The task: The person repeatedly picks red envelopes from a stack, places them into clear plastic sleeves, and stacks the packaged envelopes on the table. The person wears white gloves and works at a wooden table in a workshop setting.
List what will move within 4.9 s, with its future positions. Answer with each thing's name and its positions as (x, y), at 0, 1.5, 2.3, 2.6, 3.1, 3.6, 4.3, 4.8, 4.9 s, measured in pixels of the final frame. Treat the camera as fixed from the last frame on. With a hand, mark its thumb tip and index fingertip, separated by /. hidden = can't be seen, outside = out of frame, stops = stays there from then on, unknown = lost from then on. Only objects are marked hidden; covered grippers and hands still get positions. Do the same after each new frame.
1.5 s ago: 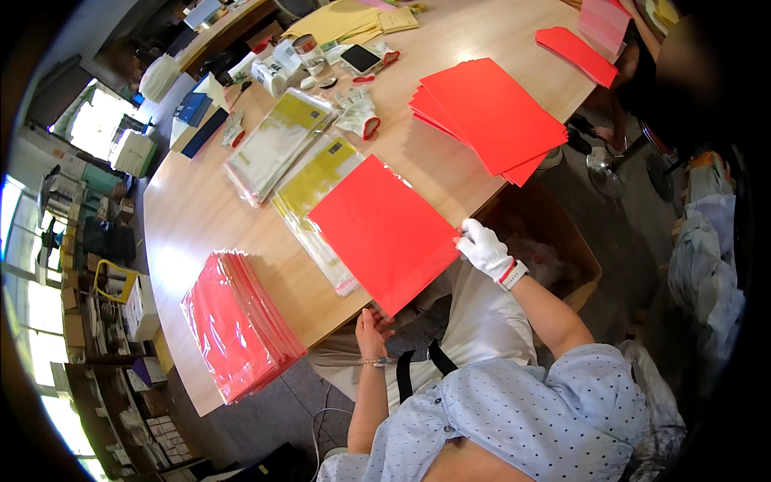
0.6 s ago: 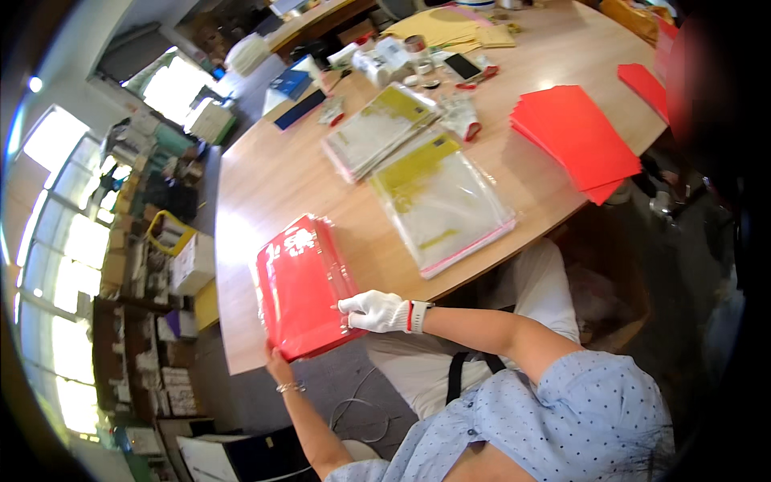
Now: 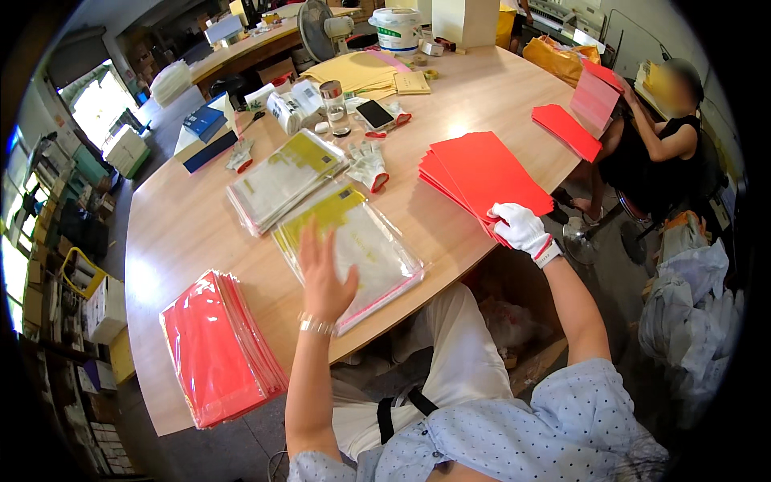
red paper envelope: (490, 176) (450, 337) (429, 302) (434, 308) (420, 330) (368, 281) stops
clear plastic sleeve: (347, 253) (344, 250) (336, 250) (342, 254) (360, 269) (368, 281) stops
left hand: (349, 271)/(332, 232) (351, 287)/(352, 281) (338, 307)/(336, 298) (367, 315)/(335, 303) (435, 350)/(431, 343) (388, 353)/(389, 343) (363, 367)/(374, 366) (365, 362)/(360, 363) (359, 354)/(357, 360)
right hand: (497, 225)/(496, 214) (526, 324)/(513, 312) (500, 313)/(491, 304) (501, 331)/(494, 323) (475, 360)/(466, 354) (420, 344)/(418, 344) (524, 304)/(524, 303) (447, 306)/(448, 304) (442, 298)/(449, 298)

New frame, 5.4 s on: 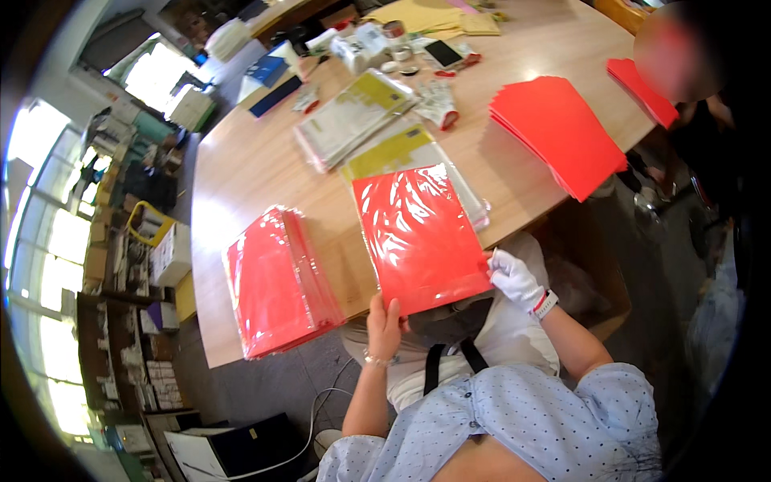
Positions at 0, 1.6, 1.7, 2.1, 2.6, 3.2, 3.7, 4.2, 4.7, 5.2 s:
red paper envelope: (419, 239) (269, 284) stops
clear plastic sleeve: (419, 239) (269, 284) stops
red paper envelope: (564, 134) (563, 167) (566, 165) (559, 182) (490, 255) (486, 257) (481, 258) (445, 214) (442, 213) (442, 220)
clear plastic sleeve: hidden (417, 187) (417, 187) (412, 191) (406, 187) (399, 189) (410, 192) (441, 214) (441, 214) (442, 220)
left hand: (388, 301)/(391, 299) (408, 246)/(406, 232) (413, 238)/(410, 230) (412, 233)/(406, 226) (391, 225)/(381, 219) (402, 232)/(365, 224) (453, 243)/(451, 234) (482, 285)/(481, 275) (433, 297)/(447, 291) (422, 311)/(416, 303)
right hand: (487, 272)/(480, 256) (585, 234)/(589, 222) (627, 220)/(624, 215) (614, 217)/(609, 204) (556, 293)/(550, 287) (543, 292)/(536, 289) (540, 292)/(534, 291) (503, 254)/(495, 257) (443, 303)/(444, 300) (579, 288)/(579, 279)

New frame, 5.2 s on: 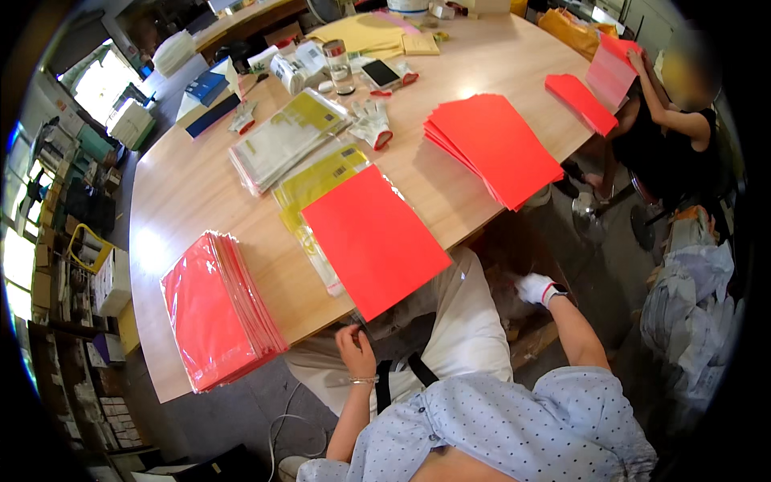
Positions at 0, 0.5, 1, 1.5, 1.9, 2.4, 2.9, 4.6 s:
red paper envelope: (376, 240) (377, 242) (389, 253) (202, 312) (208, 314) stops
clear plastic sleeve: (376, 240) (378, 241) (389, 253) (201, 312) (208, 314) stops
red paper envelope: (499, 148) (499, 148) (499, 148) (499, 148) (499, 148) (500, 143) (503, 177) (421, 287)
clear plastic sleeve: hidden hidden hidden (345, 216) (345, 216) (345, 216) (344, 213) (403, 260)
left hand: (364, 332)/(357, 324) (363, 315)/(360, 321) (377, 323)/(370, 318) (183, 378)/(175, 365) (190, 385)/(177, 380) (352, 309)/(352, 295) (351, 278)/(351, 272) (428, 308)/(423, 297)
right hand: (521, 293)/(520, 285) (451, 263)/(454, 261) (461, 281)/(458, 260) (247, 344)/(245, 337) (331, 315)/(325, 311) (515, 195)/(516, 184) (557, 215)/(546, 223) (475, 327)/(469, 324)

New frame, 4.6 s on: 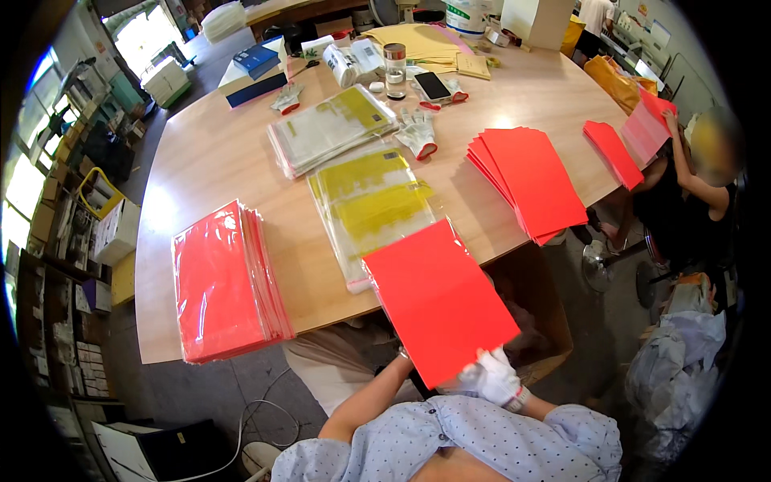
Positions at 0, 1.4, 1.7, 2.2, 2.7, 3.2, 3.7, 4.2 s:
red paper envelope: (440, 300) (401, 245) (405, 248) (401, 251) (209, 281) (218, 284) stops
clear plastic sleeve: (422, 271) (401, 245) (405, 248) (401, 251) (209, 281) (218, 284) stops
red paper envelope: (535, 181) (535, 181) (535, 181) (535, 181) (535, 181) (535, 181) (538, 177) (532, 205)
left hand: (434, 322)/(432, 310) (374, 329)/(369, 317) (375, 322)/(368, 322) (367, 314)/(369, 315) (179, 344)/(174, 330) (172, 362)/(152, 357) (365, 280)/(367, 260) (360, 244)/(359, 239)
right hand: (483, 347)/(477, 343) (493, 295)/(493, 281) (472, 285)/(471, 284) (463, 288)/(460, 279) (255, 327)/(254, 321) (469, 263)/(467, 254) (543, 229)/(547, 222) (565, 246)/(561, 251)

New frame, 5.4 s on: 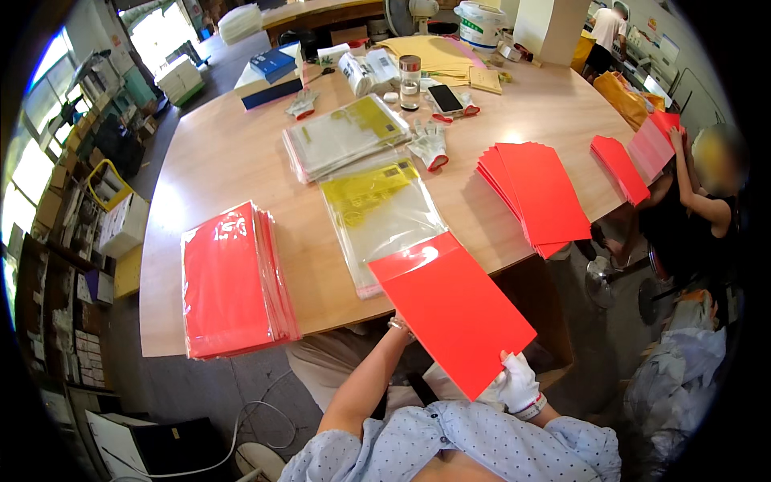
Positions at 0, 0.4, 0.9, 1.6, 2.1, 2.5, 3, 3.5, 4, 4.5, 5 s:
red paper envelope: (452, 311) (419, 252) (416, 250) (414, 254) (414, 258) (408, 263) (227, 277) stops
clear plastic sleeve: (388, 223) (419, 251) (416, 250) (415, 254) (416, 257) (409, 263) (227, 277) stops
red paper envelope: (543, 193) (543, 193) (543, 193) (543, 193) (543, 193) (543, 193) (543, 193) (543, 193) (548, 204) (541, 221) (462, 336)
left hand: (427, 301)/(425, 283) (439, 327)/(440, 319) (392, 327)/(405, 325) (382, 335)/(377, 324) (380, 316)/(372, 327) (368, 319)/(368, 317) (184, 339)/(180, 325) (173, 346)/(157, 338) (372, 283)/(372, 261) (381, 261)/(377, 255) (400, 256)/(389, 251)
right hand: (505, 352)/(499, 347) (468, 306)/(460, 306) (410, 332)/(411, 328) (510, 316)/(510, 302) (474, 291)/(479, 293) (461, 305)/(458, 290) (265, 322)/(263, 313) (495, 258)/(496, 244) (542, 253)/(546, 251) (570, 267)/(565, 270) (528, 339)/(519, 324)

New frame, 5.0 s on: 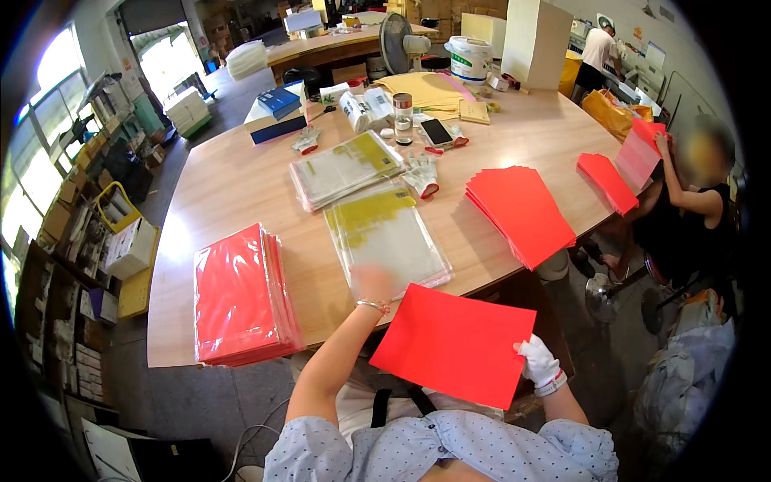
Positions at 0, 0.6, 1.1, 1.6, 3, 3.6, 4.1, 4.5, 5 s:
red paper envelope: (455, 345) (454, 308) (458, 311) (413, 273) (410, 274) (406, 277) (226, 292) (241, 293) (241, 293)
clear plastic sleeve: (387, 241) (377, 236) (384, 240) (413, 274) (409, 274) (406, 277) (226, 292) (241, 293) (241, 293)
left hand: (396, 275)/(386, 272) (379, 277)/(373, 277) (407, 299)/(396, 285) (440, 342)/(440, 334) (388, 346)/(382, 343) (377, 326)/(376, 327) (191, 347)/(187, 335) (188, 355)/(172, 348) (350, 308)/(346, 290)
right hand: (519, 344)/(510, 330) (512, 334)/(505, 327) (510, 340)/(502, 335) (460, 317)/(450, 318) (472, 316)/(473, 310) (459, 314)/(456, 304) (276, 325)/(271, 318) (369, 313)/(362, 306) (535, 260)/(538, 250)

